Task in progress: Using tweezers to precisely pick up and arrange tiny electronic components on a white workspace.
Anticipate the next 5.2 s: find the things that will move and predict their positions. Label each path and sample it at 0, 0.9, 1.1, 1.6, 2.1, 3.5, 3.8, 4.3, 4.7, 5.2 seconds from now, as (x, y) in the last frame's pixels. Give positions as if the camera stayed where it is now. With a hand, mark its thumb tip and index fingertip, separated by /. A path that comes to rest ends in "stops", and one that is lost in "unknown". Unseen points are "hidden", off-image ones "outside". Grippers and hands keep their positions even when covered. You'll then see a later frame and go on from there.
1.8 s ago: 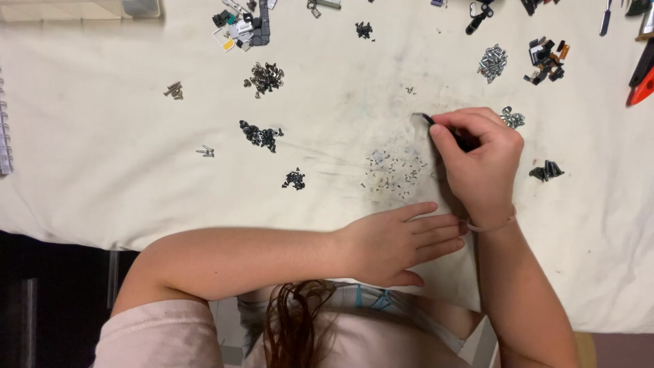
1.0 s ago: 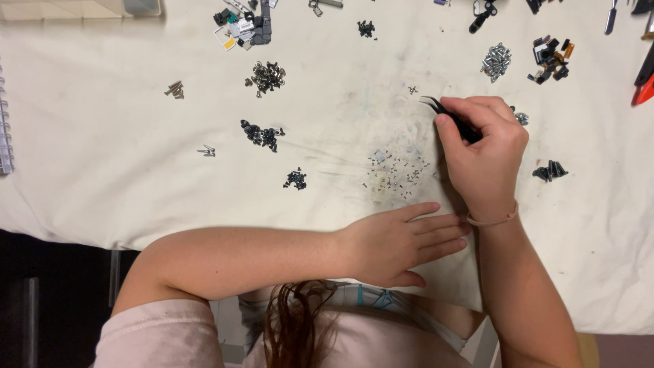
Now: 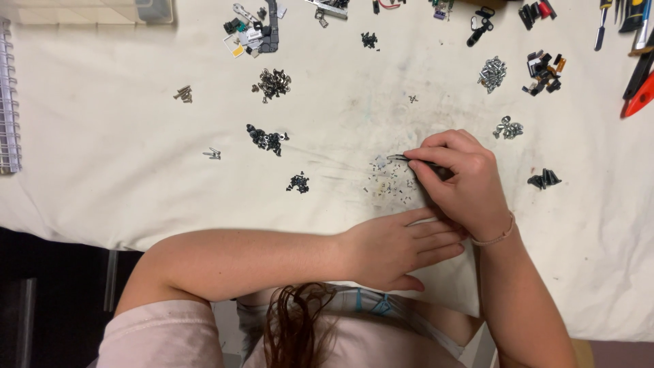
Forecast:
black curved tweezers: (421, 163) (420, 132) (403, 109) (420, 148) (410, 163) (408, 164) (406, 168) (422, 150) (439, 121) (449, 126)
tiny dark screw: hidden (385, 122) (370, 100) stops
right hand: (414, 158)/(408, 154) (410, 128)/(408, 122) (396, 106)/(392, 102) (410, 144)/(407, 140) (401, 154)/(397, 154) (401, 159)/(397, 157) (397, 161)/(394, 161) (410, 144)/(409, 143) (435, 117)/(431, 112) (442, 124)/(441, 111)

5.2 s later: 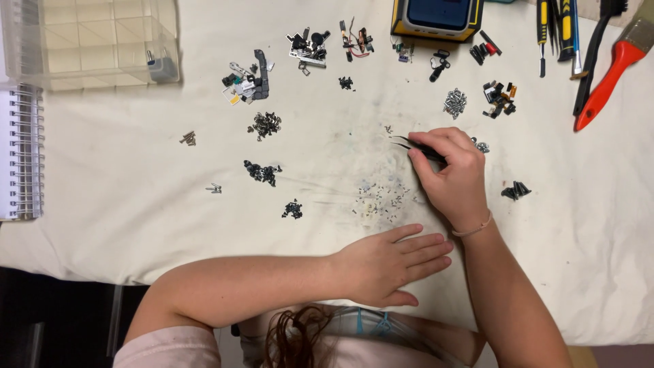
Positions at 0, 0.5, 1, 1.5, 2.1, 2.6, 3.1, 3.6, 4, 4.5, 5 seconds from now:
black curved tweezers: (420, 148) (402, 179) (403, 182) (407, 174) (403, 180) (405, 184) (403, 184) (409, 183) (406, 185) (414, 143) (406, 182)
left hand: (415, 304)/(448, 261) (419, 302)/(448, 257) (417, 304)/(446, 257) (416, 303)/(446, 259) (417, 304)/(448, 258) (419, 305)/(446, 259) (421, 305)/(437, 263) (420, 304)/(441, 259) (422, 305)/(434, 263) (419, 303)/(446, 256) (418, 304)/(449, 257)
right hand: (414, 147)/(411, 137) (395, 179)/(390, 172) (395, 180)/(391, 178) (397, 172)/(395, 170) (396, 176)/(392, 174) (399, 183)/(396, 177) (397, 180)/(395, 178) (401, 180)/(400, 176) (399, 182)/(399, 180) (410, 140)/(409, 138) (396, 180)/(392, 175)

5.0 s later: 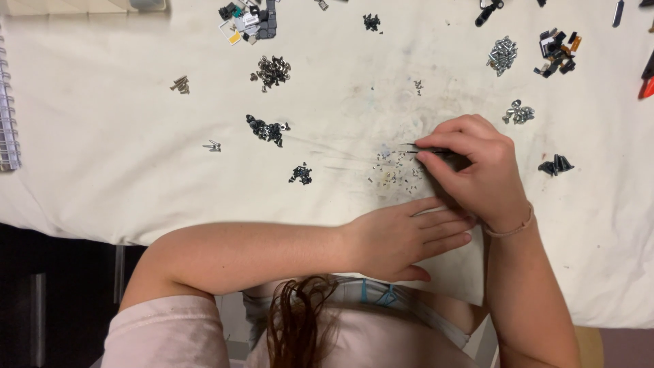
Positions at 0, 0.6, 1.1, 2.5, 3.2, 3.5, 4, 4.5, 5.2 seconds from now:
black curved tweezers: (434, 151) (428, 156) (452, 100) (441, 136) (428, 152) (419, 158) (415, 158) (406, 96) (418, 155)
right hand: (423, 148)/(419, 143) (419, 149)/(417, 151) (446, 94)/(445, 91) (428, 128)/(426, 126) (415, 146)/(412, 141) (409, 152)/(406, 150) (406, 151)/(403, 153) (397, 91)/(395, 90) (409, 148)/(404, 148)

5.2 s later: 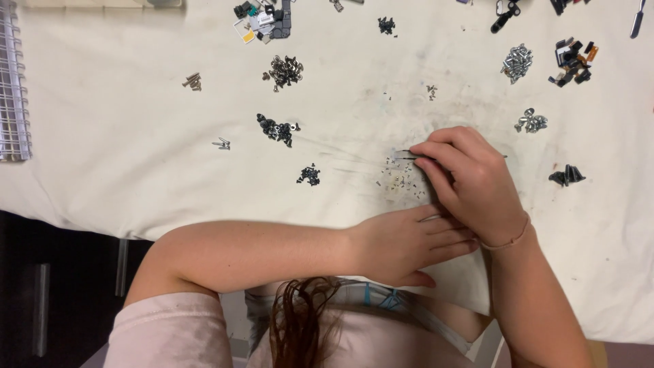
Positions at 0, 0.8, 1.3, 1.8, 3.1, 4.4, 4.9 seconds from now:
black curved tweezers: (429, 160) (428, 161) (424, 163) (464, 110) (451, 162) (445, 174) (460, 114)
left hand: (438, 288)/(475, 245) (438, 289)/(477, 246) (439, 288)/(476, 246) (432, 290)/(477, 245) (430, 289)/(476, 245) (440, 289)/(446, 250) (437, 291)/(474, 247)
right hand: (420, 152)/(415, 152) (419, 152)/(414, 153) (415, 152)/(413, 157) (461, 105)/(456, 104) (440, 156)/(437, 156) (437, 166)/(437, 164) (454, 107)/(454, 105)

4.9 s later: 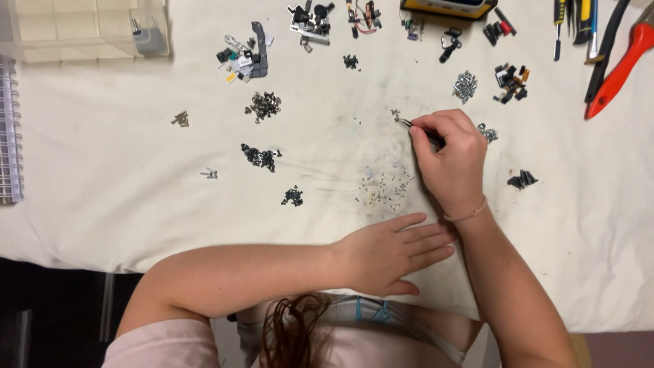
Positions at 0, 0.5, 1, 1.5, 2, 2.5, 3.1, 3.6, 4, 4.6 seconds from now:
black curved tweezers: (422, 130) (429, 179) (422, 181) (431, 136) (428, 167) (412, 178) (416, 177) (390, 134) (388, 126) (407, 170)
right hand: (417, 125)/(416, 123) (419, 175)/(416, 172) (413, 176)/(410, 177) (421, 131)/(420, 129) (413, 166)/(412, 160) (402, 173)/(402, 174) (408, 171)/(404, 171) (384, 132)/(379, 128) (383, 121)/(379, 120) (395, 165)/(392, 161)

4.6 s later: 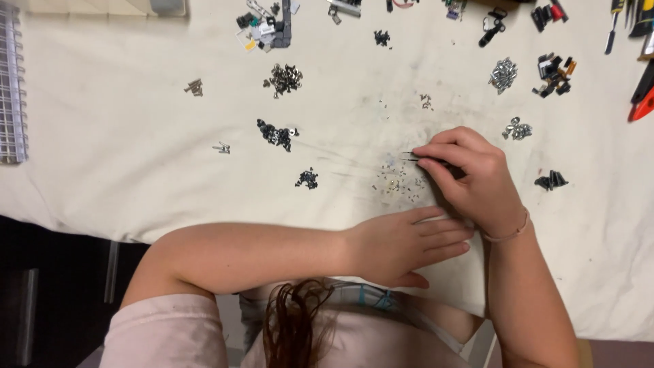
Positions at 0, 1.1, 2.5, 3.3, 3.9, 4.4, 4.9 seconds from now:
black curved tweezers: (433, 162) (422, 171) (437, 174) (433, 175) (461, 133) (446, 138) (447, 136)
left hand: (432, 291)/(469, 246) (428, 288)/(467, 246) (435, 291)/(452, 250) (435, 293)/(454, 250) (426, 289)/(464, 246) stops
right hand: (421, 155)/(418, 151) (412, 164)/(410, 166) (423, 166)/(423, 159) (420, 167)/(419, 163) (442, 128)/(445, 118) (433, 131)/(433, 126) (433, 128)/(433, 124)

